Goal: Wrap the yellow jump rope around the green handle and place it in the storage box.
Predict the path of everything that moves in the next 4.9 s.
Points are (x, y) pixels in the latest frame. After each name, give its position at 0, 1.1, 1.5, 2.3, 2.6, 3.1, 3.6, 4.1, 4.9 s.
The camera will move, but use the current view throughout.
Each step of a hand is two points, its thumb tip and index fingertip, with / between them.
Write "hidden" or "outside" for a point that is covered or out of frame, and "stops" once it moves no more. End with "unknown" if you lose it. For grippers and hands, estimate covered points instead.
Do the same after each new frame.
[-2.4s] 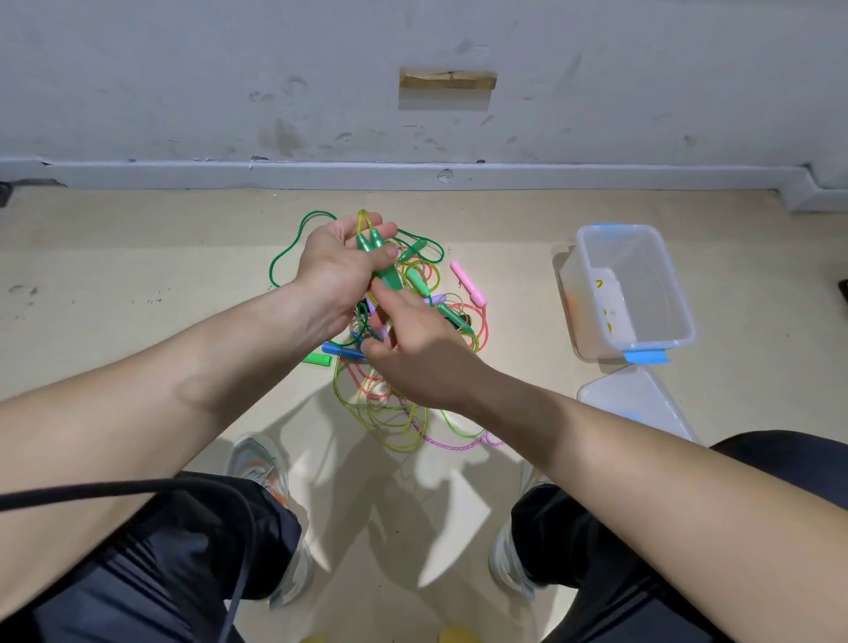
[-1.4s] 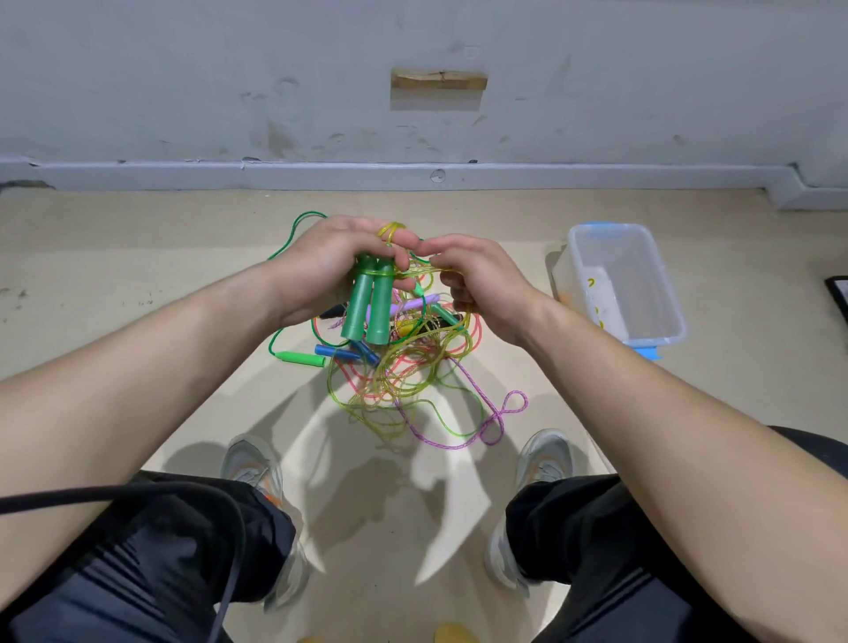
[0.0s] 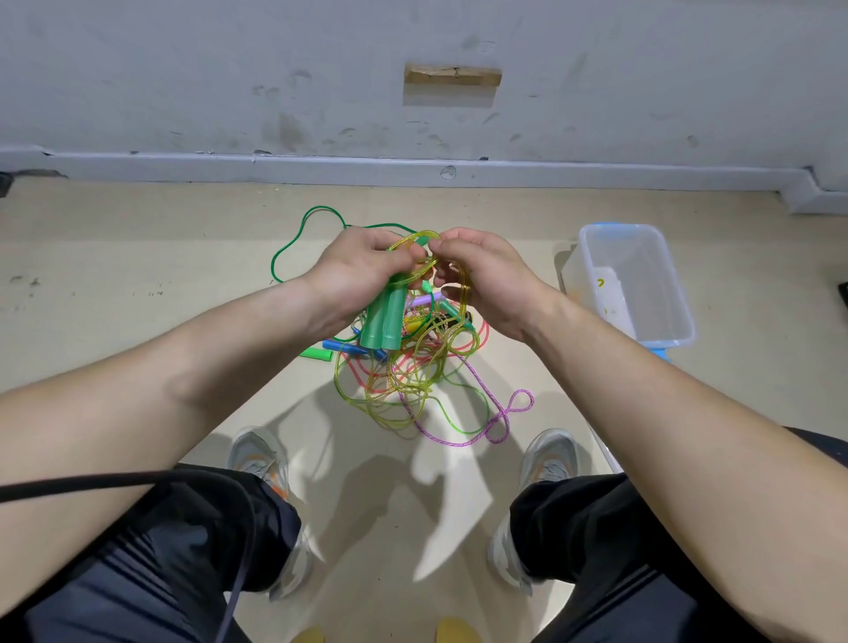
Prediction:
yellow jump rope with green handles: (387, 308) (391, 302) (394, 300) (396, 297) (388, 301) (373, 302) (358, 282) (336, 279) (318, 272)
left hand: (417, 265)/(428, 261) (411, 268)/(419, 259) (415, 262)/(421, 238) (416, 268)/(419, 242) (407, 281)/(415, 264) (392, 278)/(402, 260) (369, 258)/(380, 240) (347, 254)/(359, 240) (325, 235)/(330, 218)
right hand: (427, 247)/(430, 255) (433, 256)/(431, 256) (440, 259)/(431, 239) (430, 252)/(430, 255) (426, 259)/(432, 280) (418, 251)/(440, 276) (455, 228)/(473, 270) (479, 245)/(484, 248) (495, 281)/(504, 260)

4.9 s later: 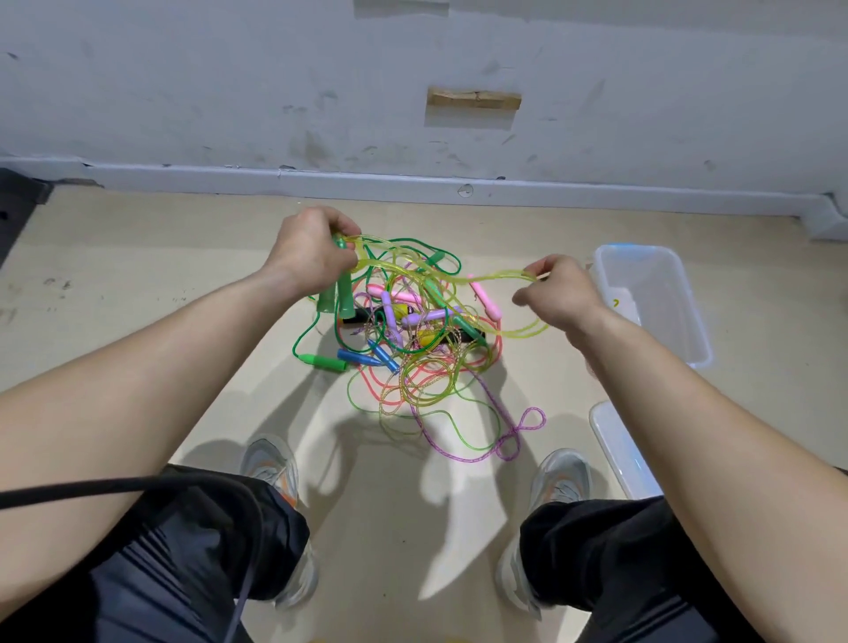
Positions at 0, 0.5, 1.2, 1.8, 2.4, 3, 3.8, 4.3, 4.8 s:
yellow jump rope with green handles: (341, 284) (387, 298) (356, 282) (332, 275) (418, 290) (428, 287) (429, 292) (426, 301) (437, 317)
left hand: (349, 248)/(354, 232) (406, 268)/(413, 252) (362, 251)/(369, 235) (334, 238)/(345, 218) (437, 272)/(444, 239) (433, 254)/(428, 226) (455, 249)/(422, 253) (432, 275)/(425, 279) (424, 286)/(424, 295)
right hand: (512, 298)/(521, 278) (431, 306)/(430, 272) (522, 242)/(521, 268) (541, 331)/(551, 326) (446, 249)/(443, 266) (410, 303)/(415, 312) (413, 306)/(407, 315) (409, 319)/(402, 319) (406, 307)/(417, 320)

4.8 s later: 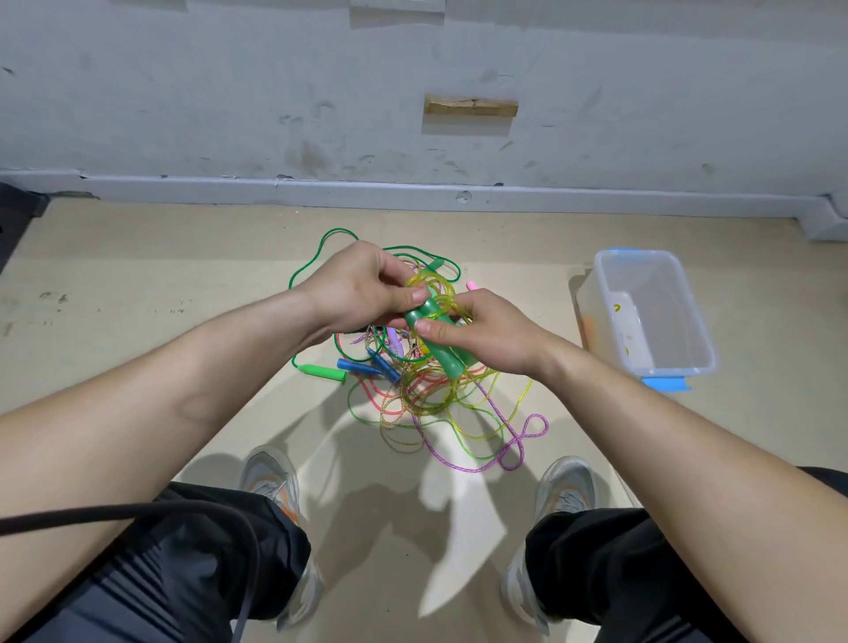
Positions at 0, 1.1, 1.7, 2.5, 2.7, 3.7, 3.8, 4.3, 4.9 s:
yellow jump rope with green handles: (439, 329) (482, 357) (447, 261) (443, 289) (439, 289) (442, 280) (434, 277) (433, 286) (425, 299)
left hand: (425, 297)/(425, 306) (451, 345)/(446, 338) (411, 268)/(414, 261) (423, 291)/(412, 286) (416, 282)/(405, 285) (438, 273)/(428, 270) (428, 267)/(422, 266) (432, 286)/(433, 283) (432, 299)/(436, 285)
right hand: (407, 320)/(418, 332) (458, 256)/(492, 288) (442, 302)/(432, 330) (446, 297)/(432, 334) (429, 292)/(418, 332) (431, 299)/(456, 341) (434, 300)/(452, 342) (448, 312)/(467, 337) (438, 312)/(453, 336)

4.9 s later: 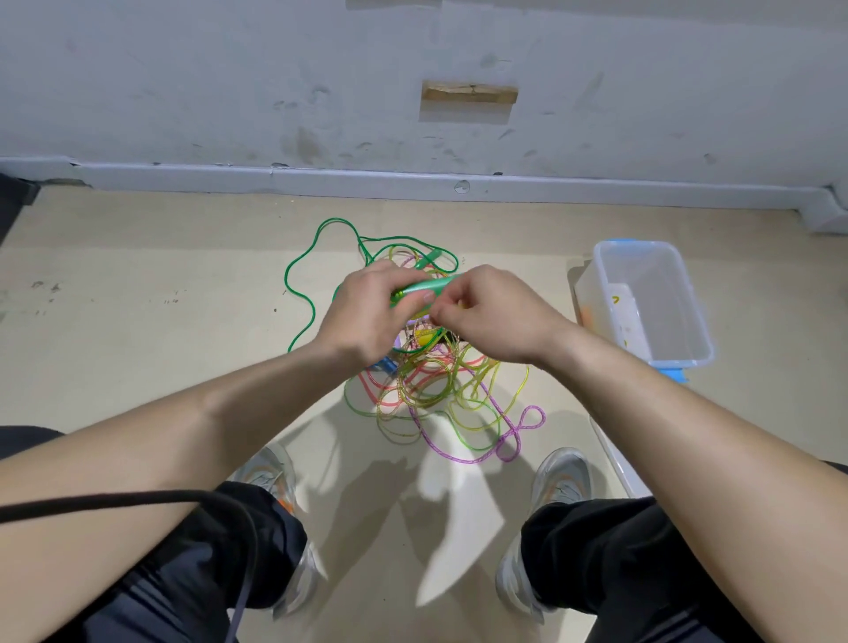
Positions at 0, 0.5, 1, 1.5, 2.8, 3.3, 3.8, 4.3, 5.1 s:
yellow jump rope with green handles: (421, 289) (466, 302) (488, 313) (483, 314) (438, 241) (468, 302) (457, 241) (426, 244) (468, 259)
left hand: (428, 290)/(433, 275) (469, 301)/(456, 288) (480, 310)/(480, 283) (455, 307)/(457, 288) (436, 248)/(428, 226) (450, 307)/(460, 285) (439, 253)/(442, 233) (417, 245)/(425, 230) (442, 264)/(461, 244)
right hand: (435, 303)/(449, 327) (456, 274)/(463, 275) (454, 277)/(475, 273) (483, 279)/(492, 262) (452, 273)/(437, 266) (448, 280)/(487, 260) (447, 275)/(449, 312) (459, 276)/(446, 275) (453, 254)/(459, 265)

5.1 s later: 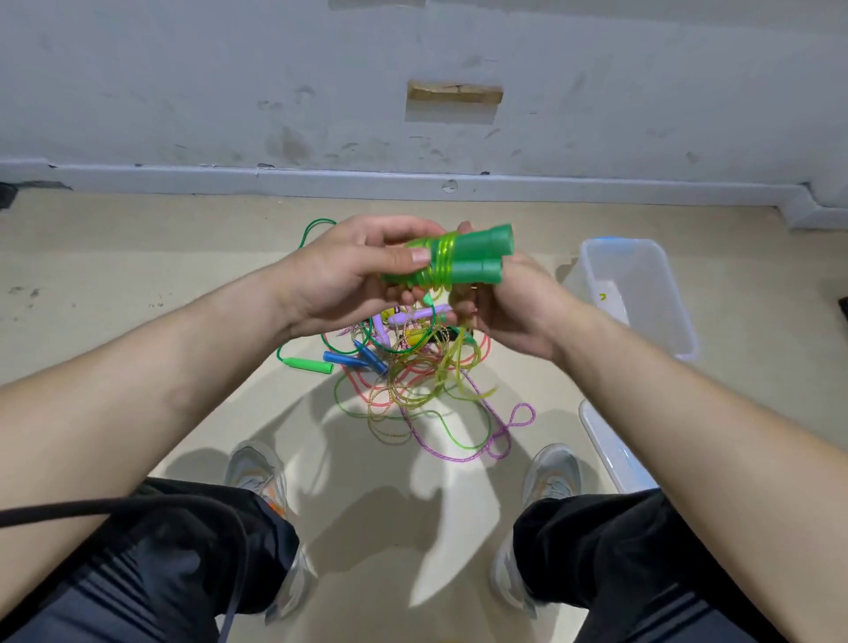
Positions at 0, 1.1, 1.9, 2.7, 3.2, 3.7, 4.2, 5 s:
yellow jump rope with green handles: (453, 257) (448, 271) (391, 222) (464, 272) (402, 233) (449, 284) (405, 237) (412, 239)
left hand: (427, 263)/(446, 243) (429, 268)/(443, 252) (379, 214)/(375, 206) (442, 269)/(448, 247) (389, 222)/(380, 211) (433, 275)/(439, 260) (384, 230)/(384, 223) (390, 231)/(410, 200)
right hand: (439, 252)/(444, 264) (464, 241)/(466, 245) (413, 299)/(393, 279) (454, 238)/(466, 267) (433, 274)/(428, 289) (466, 265)/(473, 257) (441, 272)/(417, 279) (449, 269)/(431, 274)

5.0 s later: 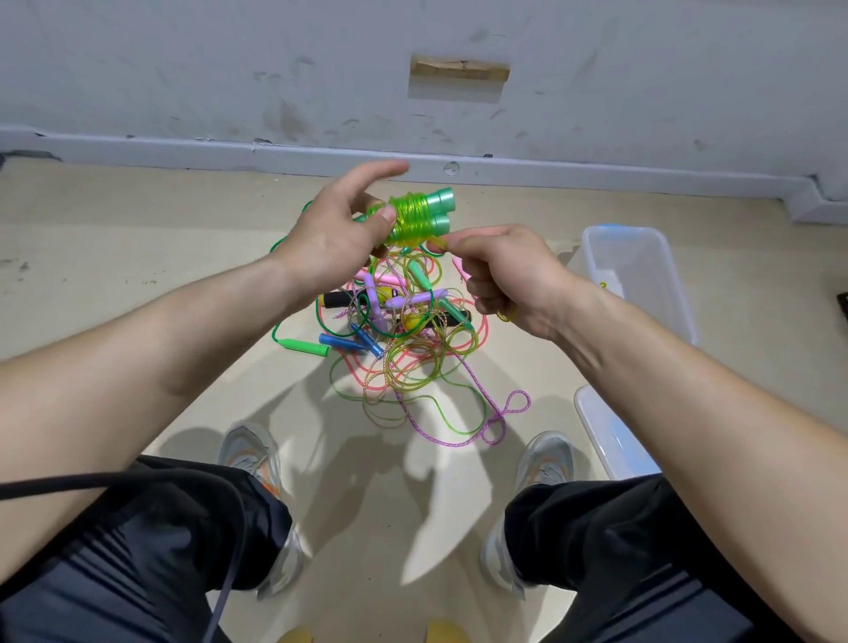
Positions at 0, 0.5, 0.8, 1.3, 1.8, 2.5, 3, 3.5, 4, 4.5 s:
yellow jump rope with green handles: (412, 217) (405, 228) (401, 226) (417, 250) (406, 241) (397, 240) (404, 241) (404, 227) (419, 265) (425, 272)
left hand: (390, 209)/(412, 176) (405, 201)/(413, 208) (416, 216)/(410, 207) (430, 244)/(434, 238) (423, 227)/(416, 225) (411, 219)/(401, 222) (388, 262)/(394, 223) (415, 242)/(390, 202) (424, 254)/(422, 222) (401, 220)/(418, 229)
right hand: (449, 250)/(431, 255) (432, 266)/(413, 254) (449, 251)/(427, 258) (457, 261)/(456, 273) (448, 234)/(433, 242) (425, 277)/(408, 262) (441, 270)/(423, 246) (427, 290)/(388, 278) (429, 222)/(426, 239) (451, 232)/(431, 221)

